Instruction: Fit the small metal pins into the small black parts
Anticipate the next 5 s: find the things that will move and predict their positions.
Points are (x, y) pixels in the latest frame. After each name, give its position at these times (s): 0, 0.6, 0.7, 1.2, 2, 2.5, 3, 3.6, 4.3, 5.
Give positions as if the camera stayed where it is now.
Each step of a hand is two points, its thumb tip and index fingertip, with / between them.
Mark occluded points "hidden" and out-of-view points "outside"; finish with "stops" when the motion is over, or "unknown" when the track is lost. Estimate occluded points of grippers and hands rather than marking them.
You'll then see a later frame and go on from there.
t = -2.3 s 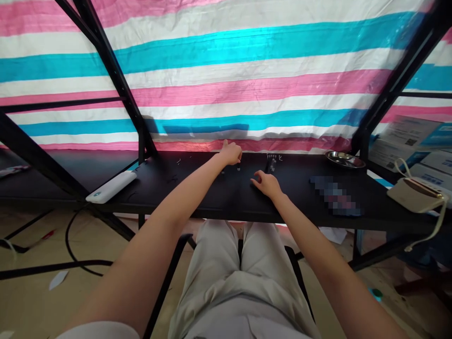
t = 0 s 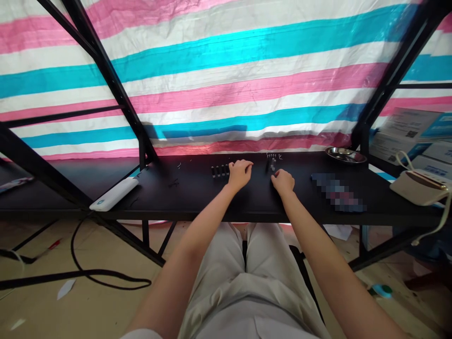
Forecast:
small black cylindrical part: (267, 167) (267, 167) (267, 167) (266, 166) (246, 174) (247, 173) (248, 173) (251, 177) (250, 178) (236, 170)
small metal pin: hidden hidden hidden (272, 167) (272, 172) (256, 172) (255, 173) (254, 177) hidden hidden
left hand: (250, 166)/(253, 166) (263, 173)/(265, 160) (265, 172)/(267, 159) (264, 169)/(264, 168) (245, 175)/(246, 175) (244, 174)/(246, 173) (244, 174)/(247, 173) (249, 179)/(251, 178) (250, 179)/(250, 178) (221, 166)/(230, 171)
right hand: (274, 176)/(275, 176) (271, 170)/(275, 169) (270, 169)/(275, 168) (270, 169)/(274, 168) (272, 172)/(273, 173) (259, 177)/(259, 176) (258, 177)/(260, 175) (256, 179)/(257, 178) (253, 180)/(254, 179) (236, 175)/(238, 174)

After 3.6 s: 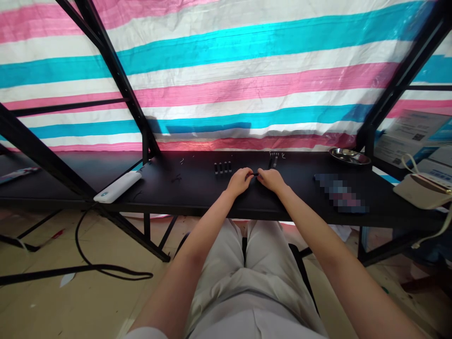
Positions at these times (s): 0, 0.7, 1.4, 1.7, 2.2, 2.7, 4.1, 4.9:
small black cylindrical part: (254, 174) (253, 175) (239, 167) (236, 165) stops
small black cylindrical part: (270, 163) (270, 163) (270, 163) (270, 163) (270, 163) (270, 163) (246, 169) (252, 172)
left hand: (252, 177)/(253, 175) (253, 176)/(252, 176) (224, 162)/(233, 167) (226, 162)/(234, 170) (236, 165)/(239, 175) (246, 171)/(242, 183) (242, 170)/(247, 167) (250, 176)/(253, 173)
right hand: (258, 177)/(260, 175) (256, 177)/(256, 177) (239, 172)/(240, 171) (236, 171)/(238, 170) (247, 176)/(249, 174) unknown

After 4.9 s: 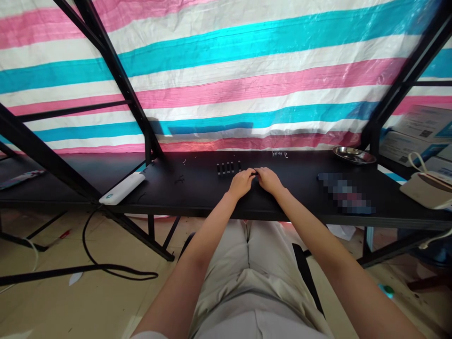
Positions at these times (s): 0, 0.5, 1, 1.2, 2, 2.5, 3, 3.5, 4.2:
small black cylindrical part: (255, 172) (251, 167) (247, 165) (247, 166) (248, 165) (248, 165) (248, 165) (247, 167) (252, 172)
left hand: (253, 176)/(256, 174) (235, 165)/(237, 164) (234, 166)/(237, 165) (243, 170)/(245, 170) (251, 178)/(250, 183) (251, 178)/(250, 183) (245, 171)/(244, 178) (235, 166)/(237, 172) (250, 174)/(250, 168)
right hand: (258, 175)/(254, 171) (250, 170)/(253, 171) (245, 170)/(246, 169) (247, 172)/(250, 169) (259, 179)/(257, 175) (258, 179)/(257, 175) (258, 179)/(256, 175) (248, 173)/(249, 170) (251, 177)/(250, 176)

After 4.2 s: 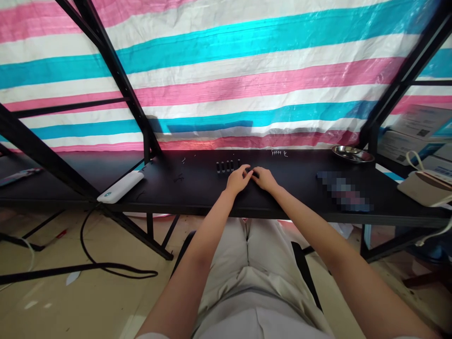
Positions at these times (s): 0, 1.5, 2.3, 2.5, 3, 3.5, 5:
small black cylindrical part: (251, 170) (249, 171) (273, 161) (276, 159) (274, 160) stops
right hand: (251, 175)/(250, 175) (251, 173)/(249, 173) (270, 164)/(271, 165) (275, 161)/(277, 162) (272, 164)/(275, 164) (278, 166)/(278, 167) (242, 177)/(244, 173)

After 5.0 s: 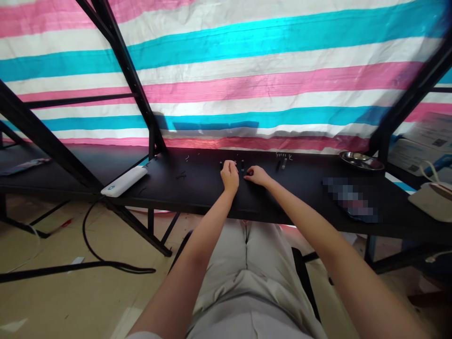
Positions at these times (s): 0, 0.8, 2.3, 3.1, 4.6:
small black cylindrical part: (243, 167) (252, 176) (254, 174) (254, 176) (283, 166)
right hand: (245, 178)/(247, 174) (253, 181)/(254, 181) (258, 177)/(260, 177) (256, 180)/(255, 180) (282, 172)/(283, 172)

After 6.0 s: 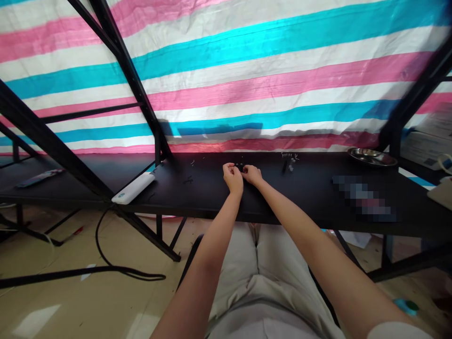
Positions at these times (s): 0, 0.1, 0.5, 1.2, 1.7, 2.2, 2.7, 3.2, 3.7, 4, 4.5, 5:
small black cylindrical part: (242, 169) (243, 169) (262, 174) (260, 175) (258, 172) (258, 171) (256, 169) (256, 170) (260, 176) (261, 177) (289, 167) (287, 166)
left hand: (234, 169)/(234, 166) (235, 169)/(234, 166) (253, 173)/(250, 165) (259, 176)/(260, 173) (258, 172)/(256, 171) (258, 170)/(256, 171) (256, 170)/(254, 170) (255, 172)/(254, 169) (256, 177)/(260, 174) stops
right hand: (239, 173)/(242, 173) (241, 174)/(244, 175) (258, 180)/(262, 181) (260, 180)/(260, 179) (260, 176)/(262, 176) (261, 174)/(263, 175) (260, 175)/(262, 175) (262, 175)/(262, 174) (262, 179)/(259, 178) (261, 181)/(261, 182) (287, 170)/(287, 171) (283, 171)/(285, 172)

